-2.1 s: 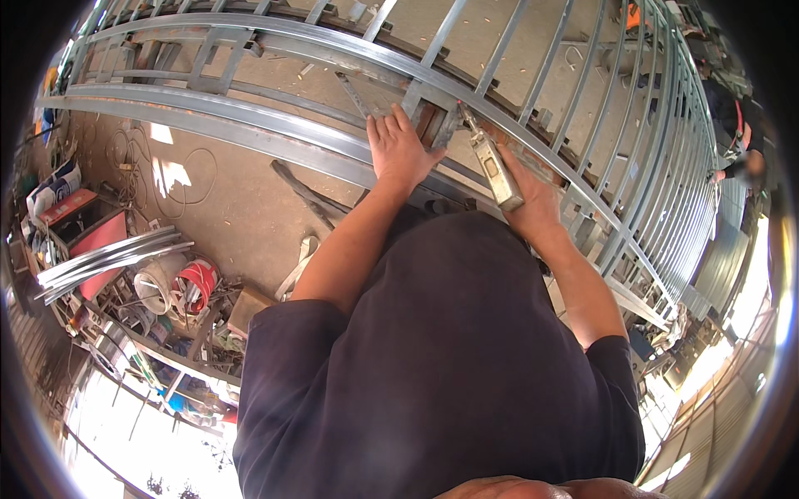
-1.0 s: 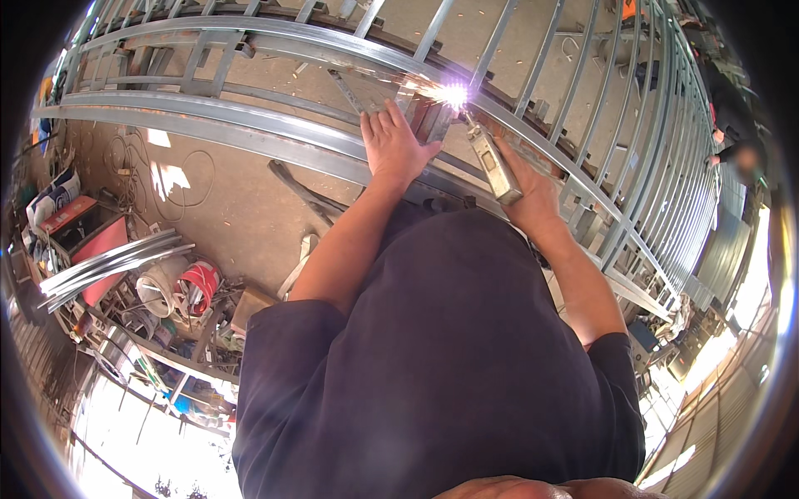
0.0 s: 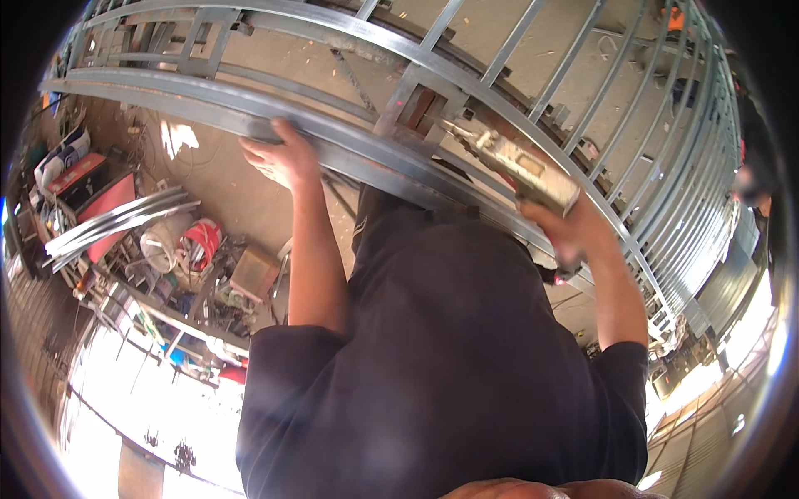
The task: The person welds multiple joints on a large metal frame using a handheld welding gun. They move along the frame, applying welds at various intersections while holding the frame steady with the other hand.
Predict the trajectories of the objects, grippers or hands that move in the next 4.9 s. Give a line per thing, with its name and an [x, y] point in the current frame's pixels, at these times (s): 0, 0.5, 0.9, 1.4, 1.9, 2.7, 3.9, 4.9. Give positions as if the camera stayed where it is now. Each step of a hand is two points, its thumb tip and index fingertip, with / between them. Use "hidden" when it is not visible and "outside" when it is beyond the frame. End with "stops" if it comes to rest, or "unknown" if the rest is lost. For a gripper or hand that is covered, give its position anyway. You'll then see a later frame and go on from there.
handheld laser welding gun: [524, 167] [474, 133] [473, 136] [474, 137] [478, 141] [514, 167] [522, 176] [494, 7]
left hand: [281, 115]/[245, 136] [252, 120]/[263, 138] [253, 120]/[263, 142] [252, 119]/[265, 140] [253, 118]/[264, 138] [249, 120]/[261, 144] [249, 120]/[263, 144] outside
right hand: [522, 212]/[529, 165] [480, 167]/[463, 145] [479, 169]/[464, 149] [479, 170]/[465, 150] [484, 177]/[469, 155] [523, 199]/[510, 171] [530, 211]/[519, 184] [508, 38]/[494, 30]

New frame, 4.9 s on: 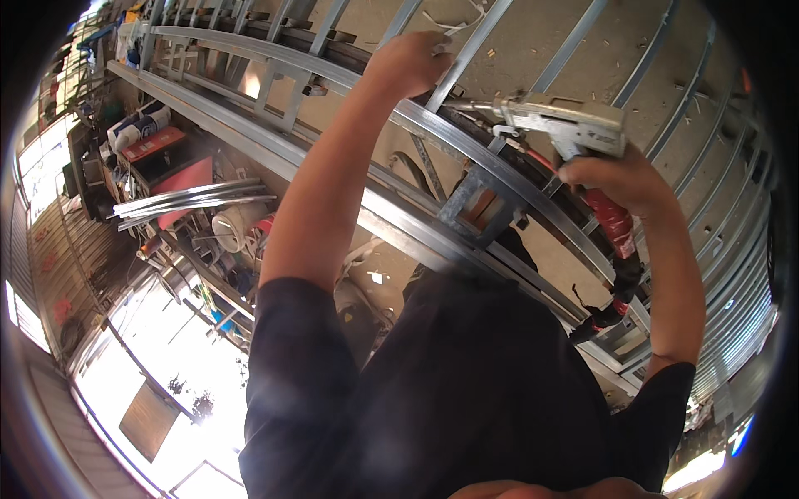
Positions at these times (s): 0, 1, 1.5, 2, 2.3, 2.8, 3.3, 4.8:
handheld laser welding gun: [564, 126] [480, 83] [480, 84] [485, 86] [559, 120] [547, 124] [548, 127] [602, 174]
left hand: [452, 58]/[441, 42] [356, 183]/[336, 173] [356, 183]/[336, 173] [355, 182]/[334, 173] [362, 135]/[355, 126] [470, 68]/[459, 62] [472, 70]/[461, 64] [523, 96]/[512, 85]
right hand: [568, 174]/[559, 152] [476, 124]/[476, 117] [472, 126]/[475, 118] [478, 131]/[478, 120] [554, 168]/[550, 144] [543, 168]/[536, 149] [543, 169]/[533, 151] [598, 215]/[590, 186]

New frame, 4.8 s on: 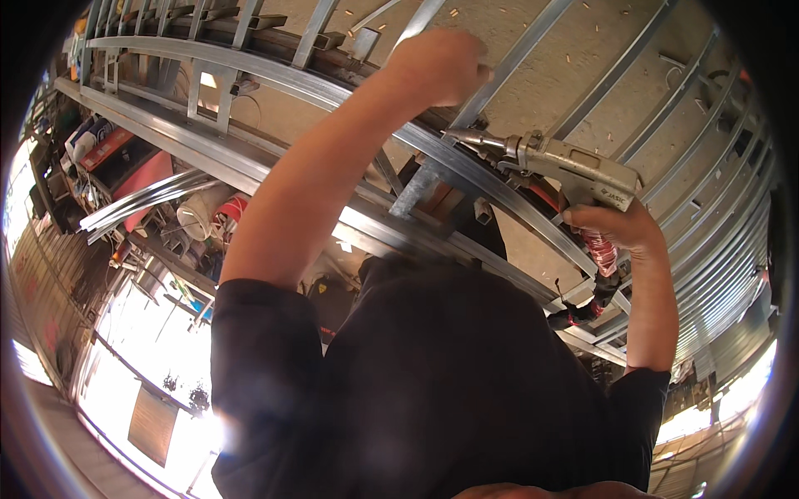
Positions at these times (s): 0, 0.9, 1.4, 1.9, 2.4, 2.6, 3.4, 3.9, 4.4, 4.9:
handheld laser welding gun: [579, 168] [569, 172] [572, 175] [586, 183] [603, 215] [602, 215] [600, 217] [602, 221] [621, 239] [622, 245]
left hand: [487, 73]/[475, 58] [490, 87]/[476, 71] [487, 86]/[476, 69] [486, 80]/[475, 65] [543, 134]/[536, 108] [542, 133]/[537, 103] [536, 128]/[533, 105] [535, 127]/[528, 105] [541, 130]/[536, 103] [580, 172]/[572, 146]
right hand: [572, 217]/[564, 179] [563, 220]/[554, 180] [565, 224]/[558, 186] [578, 234]/[574, 193] [597, 258]/[593, 226] [595, 258]/[590, 226] [594, 257]/[589, 230] [596, 261]/[591, 233] [609, 279]/[608, 250] [615, 282]/[613, 252]

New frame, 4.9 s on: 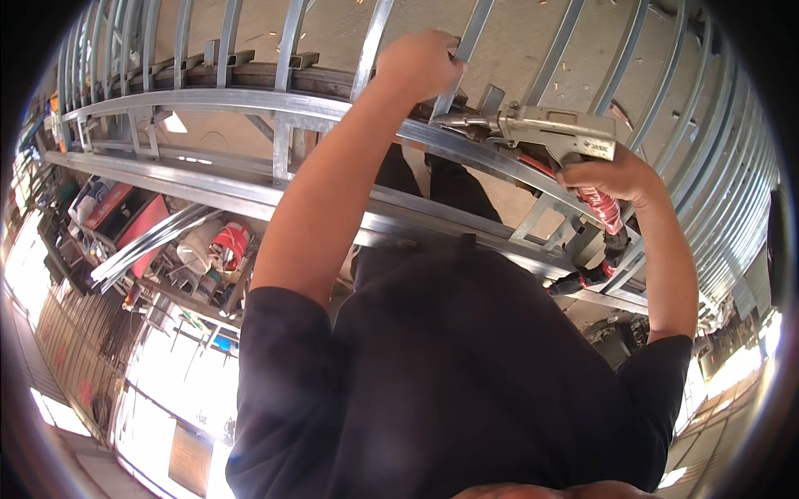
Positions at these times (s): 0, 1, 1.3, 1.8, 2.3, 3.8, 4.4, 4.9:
handheld laser welding gun: [557, 132] [551, 131] [554, 132] [559, 136] [556, 139] [593, 167] stops
left hand: [462, 70]/[449, 52] [454, 70]/[441, 49] [455, 70]/[443, 49] [454, 70]/[443, 50] [463, 56]/[443, 33] [521, 96]/[505, 71] stops
right hand: [563, 180]/[555, 149] [561, 177]/[539, 142] [563, 179]/[542, 142] [568, 184]/[548, 149] [567, 183]/[550, 153] [599, 208]/[586, 178] stops

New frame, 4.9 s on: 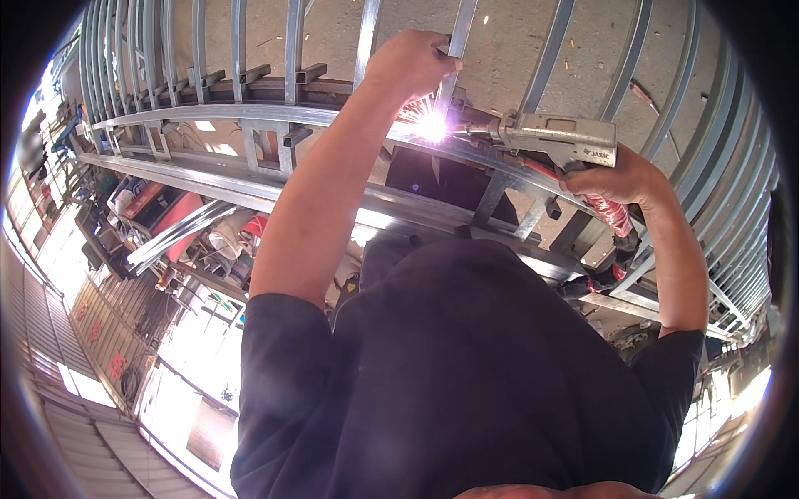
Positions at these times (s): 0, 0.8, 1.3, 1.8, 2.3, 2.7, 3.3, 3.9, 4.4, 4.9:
handheld laser welding gun: [558, 137] [570, 144] [674, 250] [686, 421] [718, 436] hidden [624, 150] stops
left hand: [456, 67]/[445, 47] [457, 66]/[443, 46] [435, 68]/[425, 46] [479, 191]/[469, 168] [525, 257]/[512, 241] [505, 189]/[482, 160] [526, 90]/[505, 71] [529, 91]/[514, 76] [529, 90]/[511, 74] [521, 87]/[507, 76]
right hand: [567, 186]/[554, 152] [578, 193]/[570, 160] [633, 274]/[647, 243] [654, 419]/[674, 412] [717, 408]/[720, 400] [746, 355]/[755, 329] [632, 197]/[619, 174] [624, 196]/[605, 168] [625, 201]/[607, 172] [629, 203]/[609, 171]

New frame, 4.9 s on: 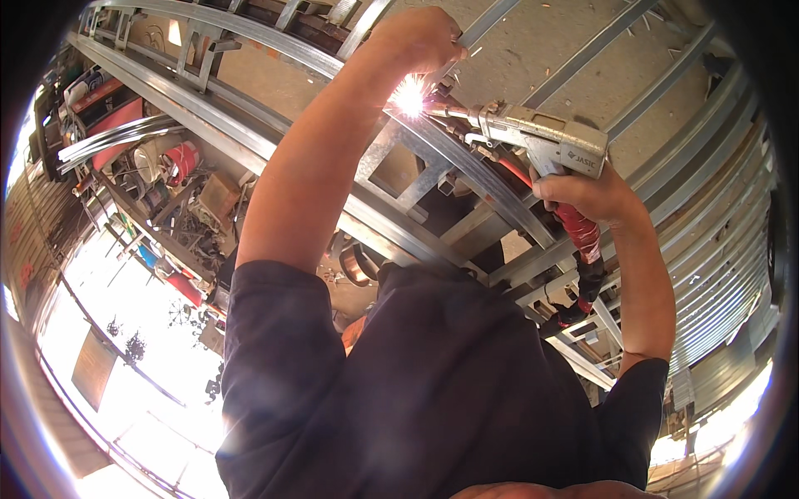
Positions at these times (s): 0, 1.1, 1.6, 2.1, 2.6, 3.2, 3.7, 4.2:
handheld laser welding gun: [549, 136] [585, 193] [585, 192] [587, 196] [590, 202] [609, 241] stops
left hand: [457, 54]/[449, 44] [520, 107]/[518, 85] [521, 108]/[519, 88] [519, 106]/[518, 85] [518, 103]/[518, 82] [563, 162]/[565, 132] [559, 158]/[564, 130] [559, 157]/[564, 130]
right hand: [540, 189]/[526, 154] [577, 241]/[571, 207] [576, 239]/[570, 205] [578, 243]/[573, 205] [581, 250]/[575, 207] [601, 281]/[598, 244] [599, 280]/[595, 238] [599, 281]/[596, 238]

